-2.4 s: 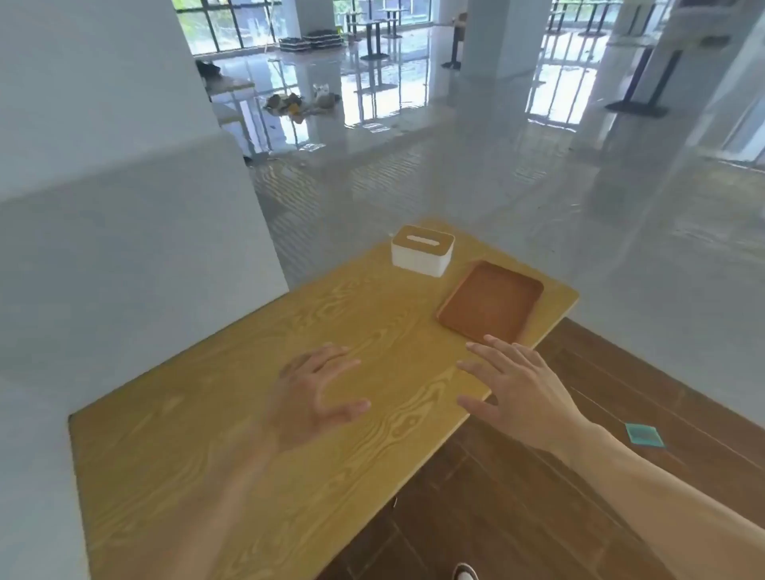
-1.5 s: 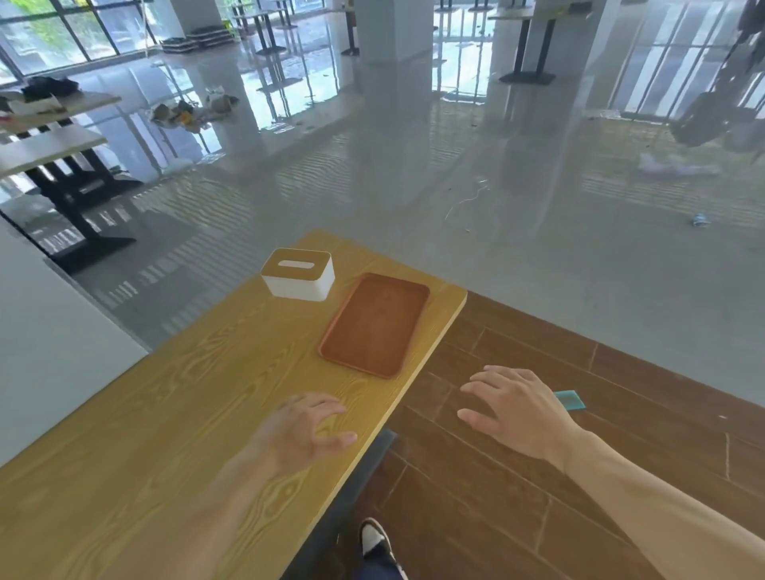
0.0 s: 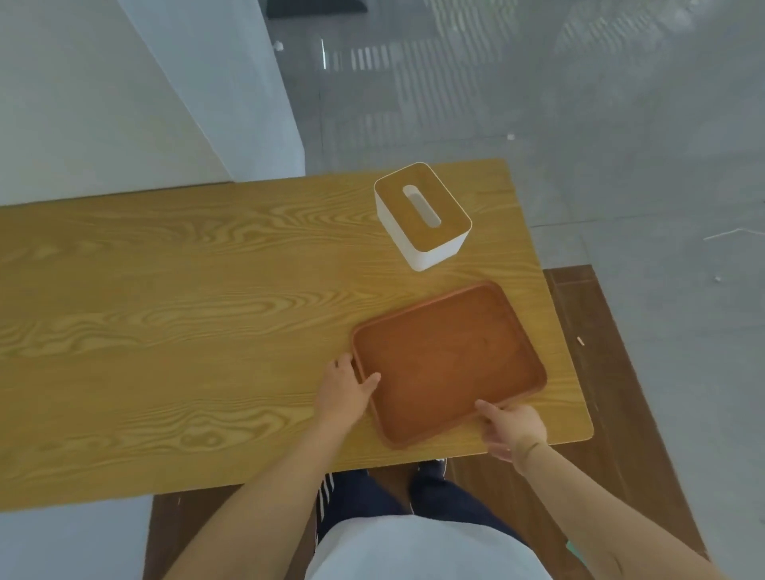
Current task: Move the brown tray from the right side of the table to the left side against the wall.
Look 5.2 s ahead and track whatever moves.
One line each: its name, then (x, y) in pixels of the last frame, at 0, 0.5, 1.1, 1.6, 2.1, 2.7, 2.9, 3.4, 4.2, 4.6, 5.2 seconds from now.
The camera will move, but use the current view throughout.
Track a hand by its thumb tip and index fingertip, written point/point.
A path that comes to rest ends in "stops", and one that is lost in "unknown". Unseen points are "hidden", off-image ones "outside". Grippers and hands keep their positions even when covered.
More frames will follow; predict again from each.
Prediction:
brown wooden tray: (447, 361) (443, 356) (381, 341) (257, 382) (67, 424) (70, 356) (97, 319) (147, 272) (152, 258) (156, 257) (158, 252)
left hand: (377, 372)/(348, 357) (351, 353)/(345, 344) (280, 362)/(254, 340) (156, 440)/(116, 429) outside (1, 382)/outside (30, 339)/(11, 321) (89, 283)/(77, 271) (109, 259)/(101, 250) (111, 271)/(95, 252) (116, 317)/(92, 273)
right hand: (477, 404)/(485, 429) (460, 412)/(468, 404) (422, 396)/(419, 381) (321, 425)/(324, 394) (131, 463)/(172, 426) (102, 404)/(146, 388) (125, 365)/(155, 364) (163, 317)/(183, 322) (179, 305)/(192, 332) (207, 306)/(258, 272) (210, 303)/(256, 265)

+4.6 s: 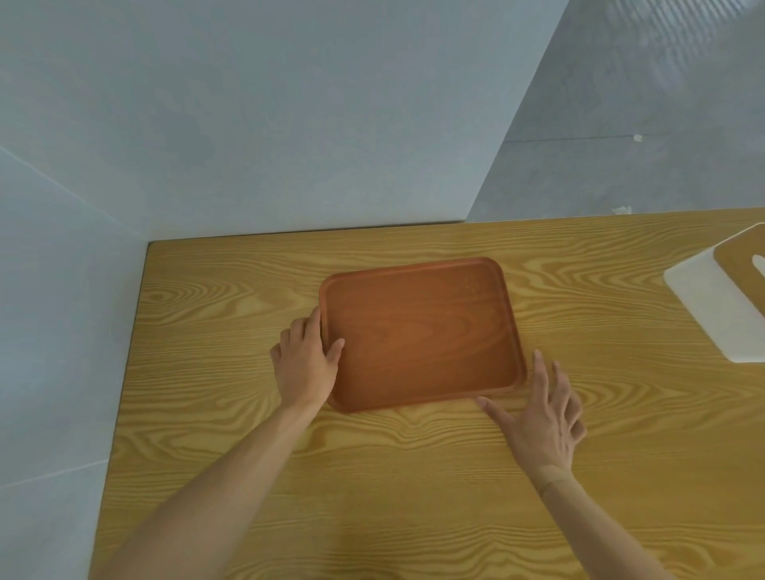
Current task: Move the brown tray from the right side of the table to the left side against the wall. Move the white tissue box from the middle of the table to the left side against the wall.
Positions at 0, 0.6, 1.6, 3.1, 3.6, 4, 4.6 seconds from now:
brown wooden tray: (421, 334) (418, 327) (409, 284) (395, 281) stops
left hand: (342, 338)/(315, 310) (365, 405)/(315, 339) (355, 355)/(312, 290) (389, 436)/(378, 376) (632, 571)/(610, 484) outside outside
right hand: (477, 396)/(538, 354) (478, 391)/(523, 340) (465, 340)/(503, 295) (561, 468)/(566, 430) outside outside outside

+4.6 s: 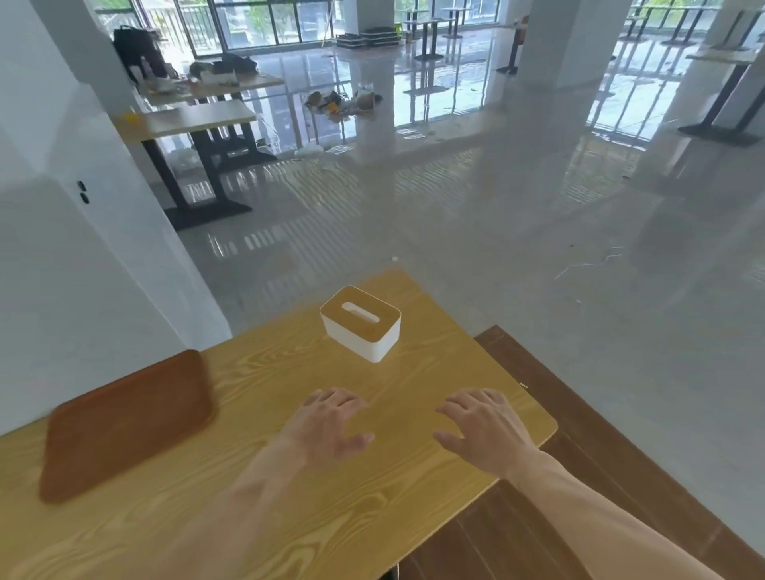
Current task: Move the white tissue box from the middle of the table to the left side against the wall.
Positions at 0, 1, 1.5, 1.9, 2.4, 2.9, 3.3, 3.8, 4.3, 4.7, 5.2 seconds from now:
white tissue box with wooden lid: (361, 323) (362, 323) (366, 328) (368, 332) (364, 333) (296, 415) (133, 565) outside outside outside outside
left hand: (372, 433)/(367, 400) (337, 338)/(359, 289) (341, 339)/(367, 291) (353, 349)/(355, 293) (357, 370)/(342, 300) (295, 479)/(251, 394) outside outside outside outside outside
right hand: (432, 429)/(434, 404) (355, 339)/(371, 299) (355, 341)/(377, 298) (377, 351)/(370, 295) (394, 360)/(364, 292) (341, 453)/(279, 379) outside/(82, 541) outside outside outside outside

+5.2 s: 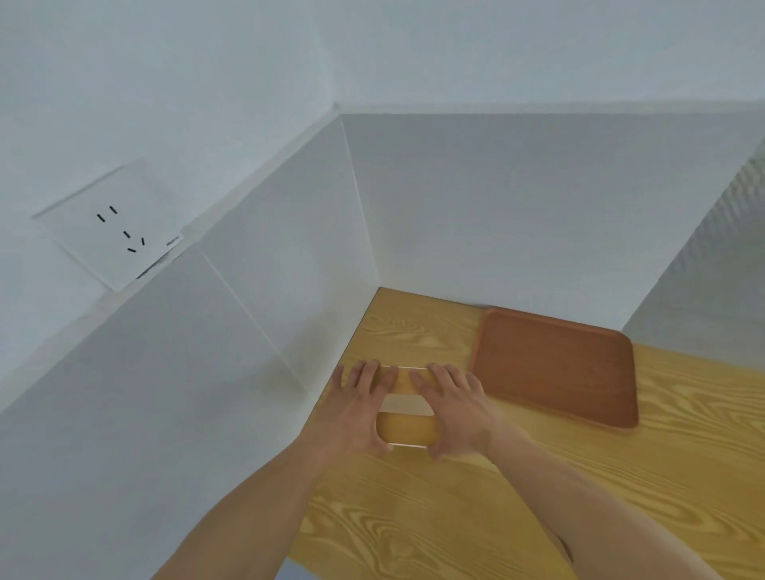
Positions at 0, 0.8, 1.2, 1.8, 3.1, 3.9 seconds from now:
white tissue box with wooden lid: (405, 407) (381, 405) (374, 420) (373, 420) (386, 320) (399, 292)
left hand: (392, 451)/(391, 368) (361, 439)/(378, 367) (355, 452)/(371, 380) (344, 464)/(353, 416) (368, 351)/(379, 316) (382, 327)/(391, 291)
right hand: (431, 452)/(414, 369) (393, 451)/(397, 374) (385, 468)/(390, 389) (380, 484)/(393, 430) (408, 363)/(400, 317) (420, 335)/(411, 289)

